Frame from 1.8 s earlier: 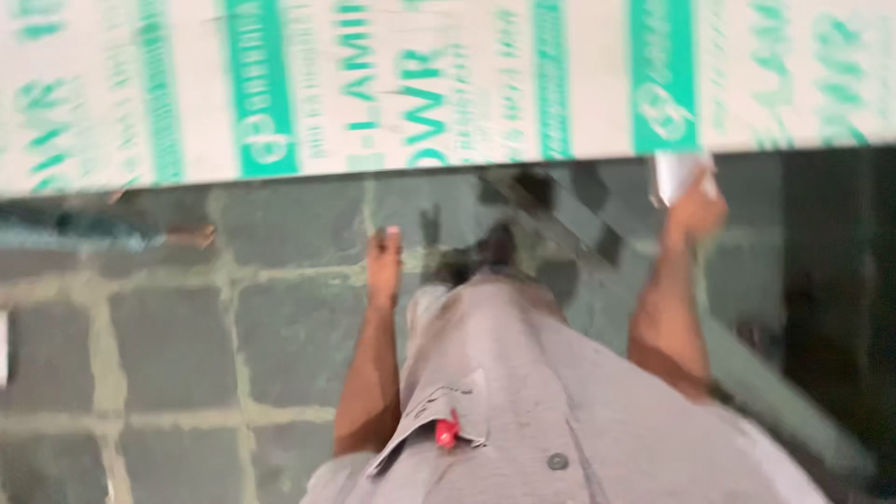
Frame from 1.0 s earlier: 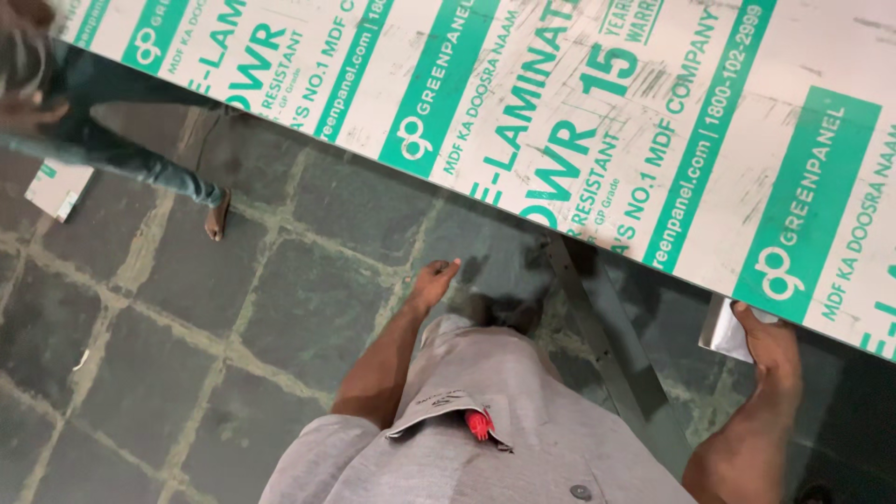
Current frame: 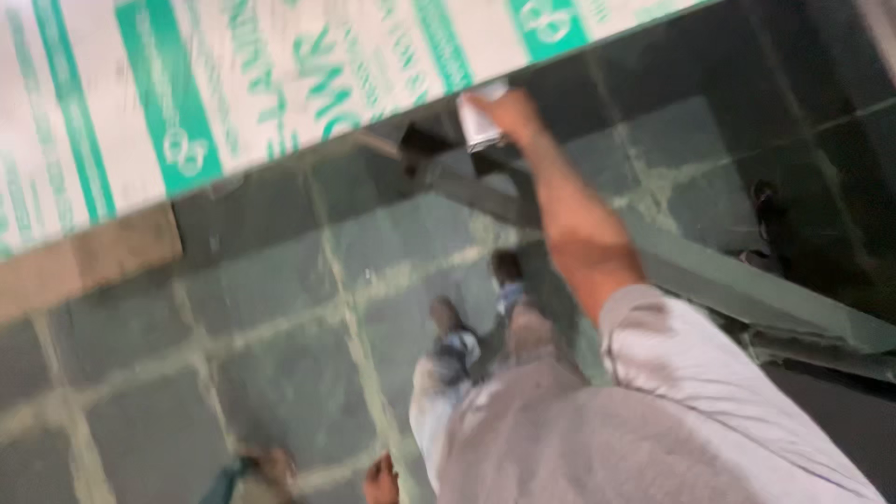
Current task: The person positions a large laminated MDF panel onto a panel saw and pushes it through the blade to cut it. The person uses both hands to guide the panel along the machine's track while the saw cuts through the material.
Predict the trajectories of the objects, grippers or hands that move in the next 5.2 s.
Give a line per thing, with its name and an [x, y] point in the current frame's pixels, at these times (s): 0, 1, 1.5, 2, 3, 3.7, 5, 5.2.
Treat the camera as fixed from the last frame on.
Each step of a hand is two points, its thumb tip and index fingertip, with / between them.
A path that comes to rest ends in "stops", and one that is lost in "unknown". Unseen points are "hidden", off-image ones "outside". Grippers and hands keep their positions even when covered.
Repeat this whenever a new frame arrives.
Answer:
large white and green laminated MDF panel: [238, 77] [202, 48] outside outside outside [179, 7] [183, 15] [195, 12]
saw sliding carriage with aluminium bar: [482, 119] [426, 114] [418, 126] [429, 116] [450, 136] [435, 127] [447, 136] [447, 137]
left hand: [385, 433]/[387, 443] [310, 337]/[303, 336] [184, 211]/[129, 192] [203, 205]/[148, 164] [178, 222]/[142, 180] [187, 229]/[156, 191] [187, 223]/[148, 182] [189, 223]/[150, 182]
right hand: [461, 92]/[484, 95] [412, 99]/[439, 111] [406, 106]/[445, 89] [415, 111]/[448, 129] [444, 132]/[465, 143] [440, 118]/[461, 130] [445, 124]/[478, 137] [443, 124]/[479, 140]

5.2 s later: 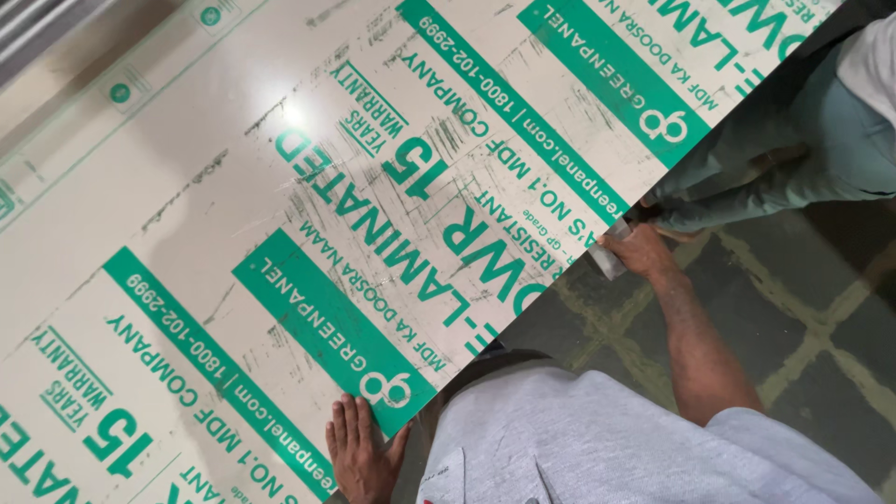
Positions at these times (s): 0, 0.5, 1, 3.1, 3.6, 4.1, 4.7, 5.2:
large white and green laminated MDF panel: [336, 210] [325, 247] [252, 283] [186, 297] [189, 320] [110, 398] [76, 472] outside
right hand: [597, 241]/[615, 238] [594, 223]/[613, 227] [589, 217]/[613, 228] [466, 324]/[511, 322] [451, 339]/[499, 338] [456, 332]/[504, 334] [357, 330]/[376, 298] [121, 499]/[111, 456]

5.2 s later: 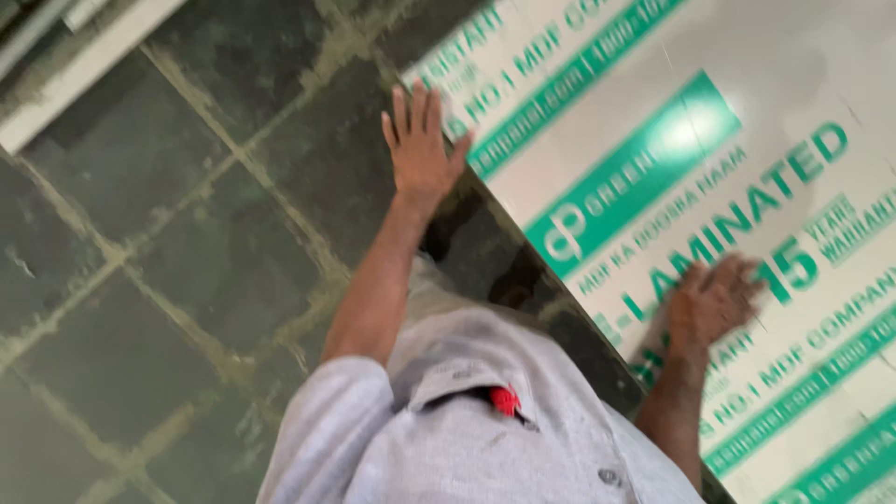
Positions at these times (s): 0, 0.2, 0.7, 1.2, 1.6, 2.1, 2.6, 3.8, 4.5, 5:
large white and green laminated MDF panel: [714, 182] [675, 173] [636, 144] [633, 157] [638, 196] [645, 147] [682, 103] [687, 80] [685, 84] [690, 75]
left hand: [469, 128]/[432, 81] [450, 107]/[415, 71] [447, 83]/[436, 85] [439, 82]/[433, 90] [448, 32]/[453, 38] outside outside outside outside outside
right hand: [697, 264]/[738, 254] [705, 252]/[748, 247] [728, 258]/[757, 262] [733, 270]/[741, 286] [655, 203]/[687, 221] [584, 161]/[611, 186] [590, 171]/[609, 204] [414, 119]/[386, 132] [416, 126]/[399, 144] [427, 131]/[407, 149]

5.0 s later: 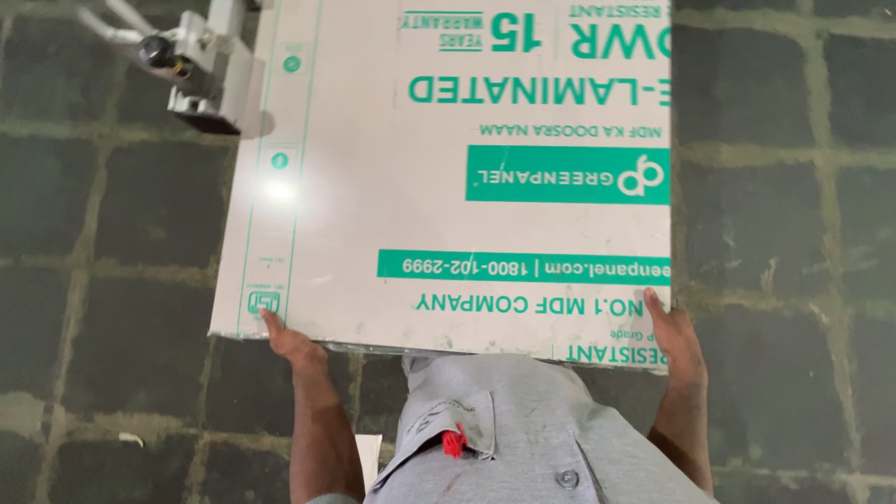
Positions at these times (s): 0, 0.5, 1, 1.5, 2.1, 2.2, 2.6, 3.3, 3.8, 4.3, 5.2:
large white and green laminated MDF panel: [455, 168] [459, 163] [457, 171] [457, 169] [458, 170] [457, 171] [454, 175] [453, 178] [454, 187] [451, 160] [457, 156]
left hand: [261, 313]/[277, 297] [261, 314]/[272, 299] [260, 315]/[273, 302] [260, 315]/[271, 299] [260, 314]/[273, 301] [261, 314]/[273, 302] [260, 315]/[271, 302] [290, 319]/[299, 292] [294, 312]/[315, 290] [304, 281]/[324, 263] [308, 265]/[311, 267]
right hand: [648, 294]/[654, 305] [645, 295]/[648, 310] [647, 294]/[650, 313] [646, 293]/[649, 311] [646, 294]/[651, 310] [646, 293]/[651, 312] [647, 294]/[652, 314] [648, 309]/[643, 319] [652, 305]/[656, 324] [651, 266]/[654, 277] [647, 255]/[649, 264]

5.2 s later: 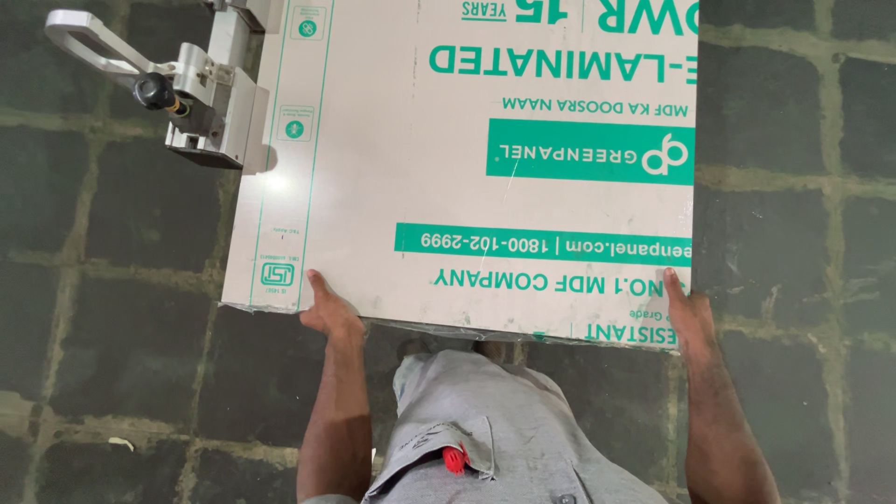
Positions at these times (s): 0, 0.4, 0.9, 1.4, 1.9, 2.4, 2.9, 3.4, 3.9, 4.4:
large white and green laminated MDF panel: [473, 161] [473, 163] [468, 172] [468, 170] [469, 172] [471, 177] [469, 174] [464, 179] [463, 173] [457, 203]
left hand: [312, 272]/[315, 273] [314, 271]/[316, 273] [318, 271]/[316, 269] [316, 271]/[314, 269] [317, 272]/[314, 269] [315, 271]/[307, 267] [315, 270]/[307, 271] [316, 271]/[316, 271] [376, 281]/[374, 278] [392, 283]/[390, 276]
right hand: [670, 273]/[669, 281] [671, 272]/[669, 280] [675, 272]/[676, 280] [677, 271]/[677, 285] [674, 273]/[673, 282] [669, 273]/[665, 274] [670, 270]/[668, 280] [666, 273]/[661, 280] [653, 271]/[642, 283] [655, 267]/[643, 274]

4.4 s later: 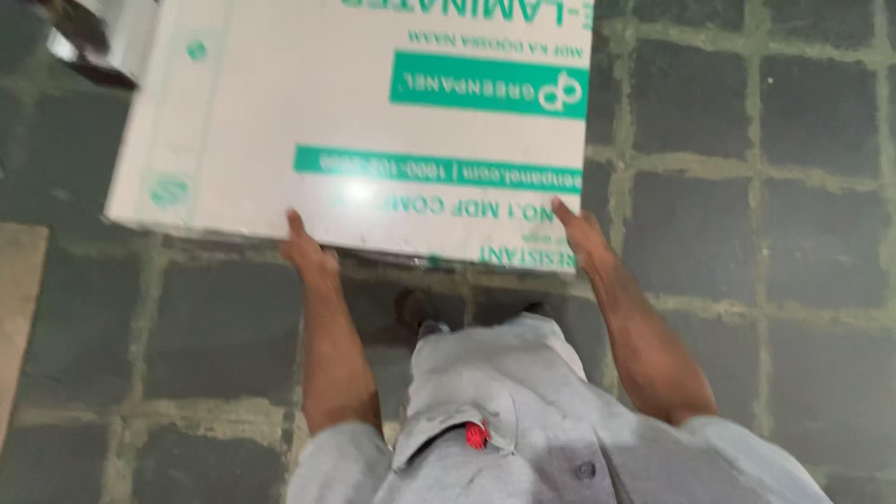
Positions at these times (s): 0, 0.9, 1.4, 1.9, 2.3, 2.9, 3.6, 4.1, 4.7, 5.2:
large white and green laminated MDF panel: [361, 126] [355, 82] [350, 78] [346, 99] [363, 37] [368, 89] [378, 93] [375, 84] [383, 96] [373, 95]
left hand: [294, 207]/[296, 204] [257, 198]/[197, 223] [233, 179]/[194, 160] [252, 236]/[229, 179] [249, 240]/[235, 184] [255, 232]/[241, 180] [276, 244]/[239, 182] [272, 231]/[235, 175] [280, 239]/[236, 176] [278, 248]/[232, 174]
right hand: [556, 201]/[549, 212] [560, 209]/[555, 227] [566, 224]/[585, 235] [500, 287]/[535, 289] [404, 376]/[410, 389] [552, 240]/[582, 229] [563, 231]/[579, 259] [561, 216]/[571, 248] [569, 220]/[563, 233] [559, 222]/[557, 233]

